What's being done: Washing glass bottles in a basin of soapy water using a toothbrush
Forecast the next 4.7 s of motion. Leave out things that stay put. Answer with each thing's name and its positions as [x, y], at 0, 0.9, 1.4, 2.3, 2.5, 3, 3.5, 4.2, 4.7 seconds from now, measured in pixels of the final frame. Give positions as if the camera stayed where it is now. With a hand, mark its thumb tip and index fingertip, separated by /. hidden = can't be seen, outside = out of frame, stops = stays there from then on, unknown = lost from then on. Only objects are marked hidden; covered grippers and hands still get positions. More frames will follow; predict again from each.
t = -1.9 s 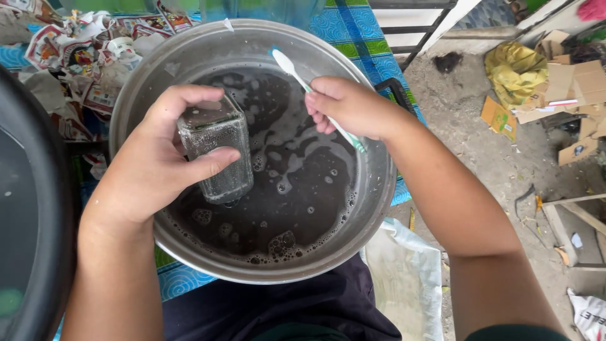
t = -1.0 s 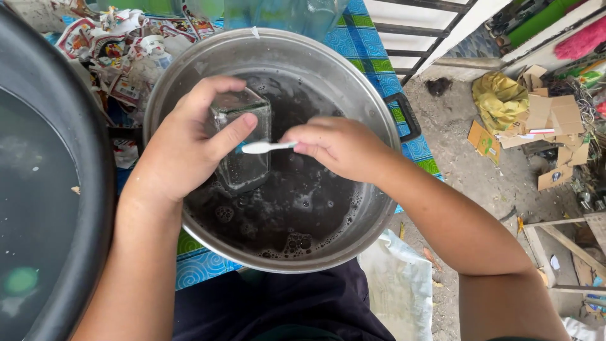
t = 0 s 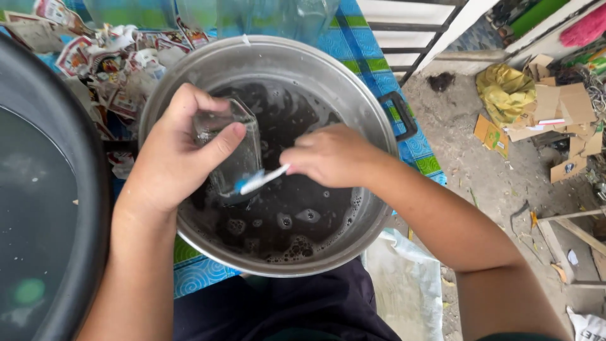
square clear glass bottle: [232, 150] [262, 130] [289, 95] [265, 130] [264, 131] [261, 140] [239, 144] [240, 153] [240, 150]
white and green toothbrush: [286, 168] [287, 93] [342, 52] [293, 77] [293, 78] [277, 100] [324, 161] [287, 160] [280, 167]
left hand: [238, 136]/[224, 115] [257, 166]/[251, 98] [251, 151]/[238, 98] [257, 174]/[253, 114] [257, 175]/[251, 113] [252, 181]/[251, 97] [236, 171]/[226, 93] [259, 170]/[254, 112] [242, 136]/[246, 107]
right hand: [291, 165]/[292, 162] [263, 167]/[266, 93] [286, 133]/[303, 44] [268, 160]/[269, 83] [269, 162]/[268, 85] [272, 177]/[261, 95] [332, 168]/[317, 162] [294, 159]/[286, 155] [280, 166]/[289, 164]

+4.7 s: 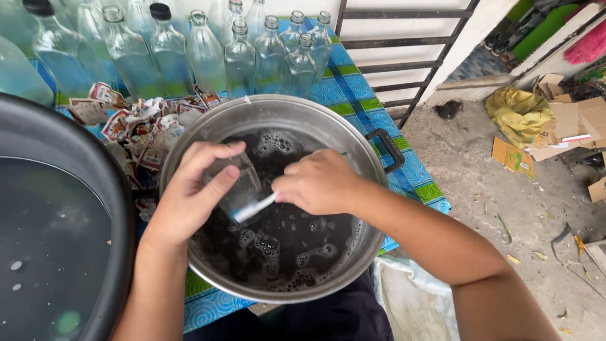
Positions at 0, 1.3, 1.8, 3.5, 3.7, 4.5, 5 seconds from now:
white and green toothbrush: [276, 196] [276, 190] [298, 197] [303, 159] [293, 162] [276, 203] [282, 210]
left hand: [238, 173]/[241, 150] [239, 182]/[240, 150] [248, 195]/[235, 149] unknown
right hand: [276, 195]/[285, 192] [277, 189]/[288, 185] [303, 199]/[308, 192] [310, 165]/[303, 176] [296, 166]/[290, 174] [286, 189]/[288, 195] [287, 200]/[293, 203]

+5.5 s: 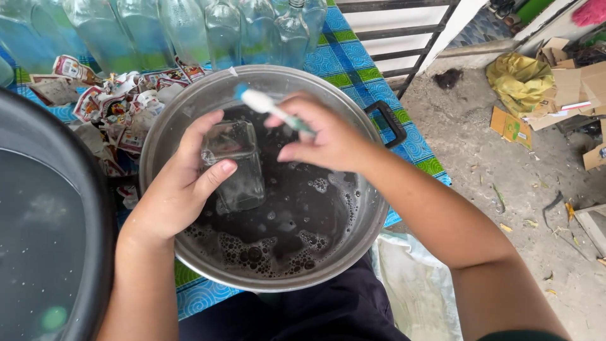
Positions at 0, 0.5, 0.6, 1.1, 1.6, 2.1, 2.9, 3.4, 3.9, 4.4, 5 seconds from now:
square clear glass bottle: [235, 167] [228, 168] [225, 168] [222, 167] [227, 167] [228, 171] [226, 171] [223, 176] [235, 170] [231, 170] [228, 163]
white and green toothbrush: [281, 114] [264, 127] [287, 116] [282, 145] [270, 165] [263, 158] [265, 162] [291, 146] [247, 180] [316, 173] [281, 148]
left hand: [231, 168]/[224, 116] [233, 182]/[207, 124] [227, 178]/[203, 125] [209, 143]/[210, 118] [199, 134]/[218, 121] [207, 141]/[222, 125] [194, 145]/[217, 132] [193, 144]/[218, 129] [230, 173]/[229, 132] [242, 178]/[219, 128] [228, 158]/[207, 121]
right hand: [281, 151]/[273, 121] [276, 152]/[261, 127] [299, 143]/[295, 130] [291, 152]/[289, 158] [280, 164]/[283, 169] [266, 165]/[275, 165] [271, 163]/[282, 161] [298, 138]/[304, 142] [254, 197]/[233, 131] [320, 173]/[318, 179] [286, 150]/[287, 156]

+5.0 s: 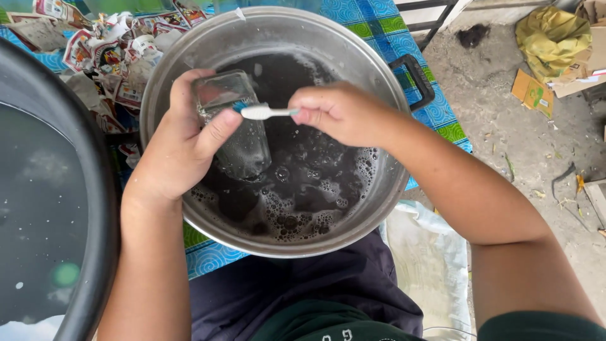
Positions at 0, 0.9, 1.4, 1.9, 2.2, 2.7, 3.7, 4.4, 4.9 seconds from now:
square clear glass bottle: [235, 125] [235, 128] [243, 139] [231, 133] stops
white and green toothbrush: [292, 112] [295, 140] [245, 96] [288, 80] [303, 119] [267, 123] [270, 123] [271, 165] [268, 160]
left hand: [235, 118]/[211, 76] [233, 123]/[215, 82] [234, 134]/[221, 79] [229, 131]/[214, 82] [223, 120]/[201, 79] [228, 113]/[214, 81] [217, 111]/[216, 81] [227, 114]/[224, 82] [228, 115]/[225, 81]
right hand: [298, 113]/[298, 121] [302, 138]/[311, 137] [263, 157]/[256, 86] [287, 96]/[288, 93] [315, 122]/[311, 133] [274, 130]/[281, 135] [280, 126]/[288, 127] [273, 154]/[287, 153] [272, 153]/[289, 152]

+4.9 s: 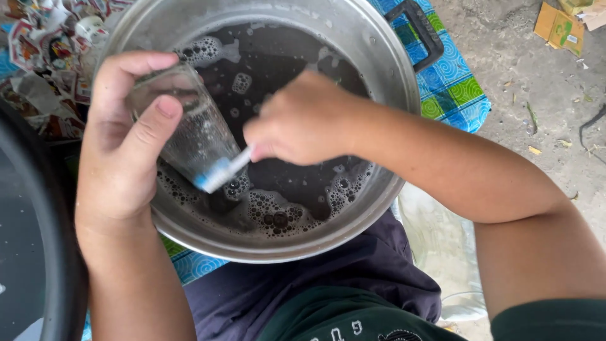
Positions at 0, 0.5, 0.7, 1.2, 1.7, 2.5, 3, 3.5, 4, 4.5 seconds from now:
white and green toothbrush: [248, 154] [246, 130] [249, 115] [246, 138] [258, 155] [297, 95] [250, 87] [244, 136] [245, 91] [247, 111]
left hand: [182, 109]/[173, 65] [183, 110]/[169, 65] [185, 111]/[170, 66] [184, 111]/[168, 65] [186, 113]/[166, 63] [153, 88]/[143, 68] [147, 89]/[144, 72] [151, 92]/[148, 72] [153, 91]/[147, 72] [157, 93]/[152, 75]
right hand: [252, 146]/[272, 142] [255, 130]/[269, 134] [256, 119]/[266, 120] [257, 131]/[268, 129] [267, 145]/[276, 146] [311, 99]/[307, 87] [272, 90]/[257, 90] [256, 133]/[257, 139] [258, 88]/[258, 93] [260, 102]/[256, 107]

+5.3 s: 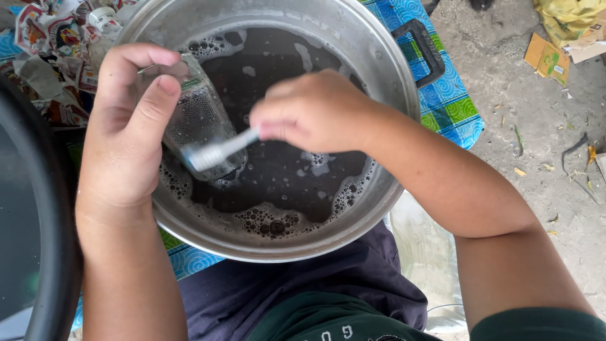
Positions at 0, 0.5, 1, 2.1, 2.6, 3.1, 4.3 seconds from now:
white and green toothbrush: [252, 134] [259, 141] [251, 111] [249, 116] [269, 164] [259, 143] [253, 143]
left hand: [177, 85]/[171, 61] [173, 81]/[176, 62] [181, 89]/[181, 68] [160, 80]/[178, 66] [166, 80]/[178, 64] [172, 79]/[179, 64] [173, 82]/[177, 65]
right hand: [267, 124]/[267, 128] [265, 128]/[270, 130] [263, 112]/[265, 118] [267, 114]/[269, 122] [278, 147]/[284, 153] [274, 139]/[278, 144] [272, 136]/[278, 143]

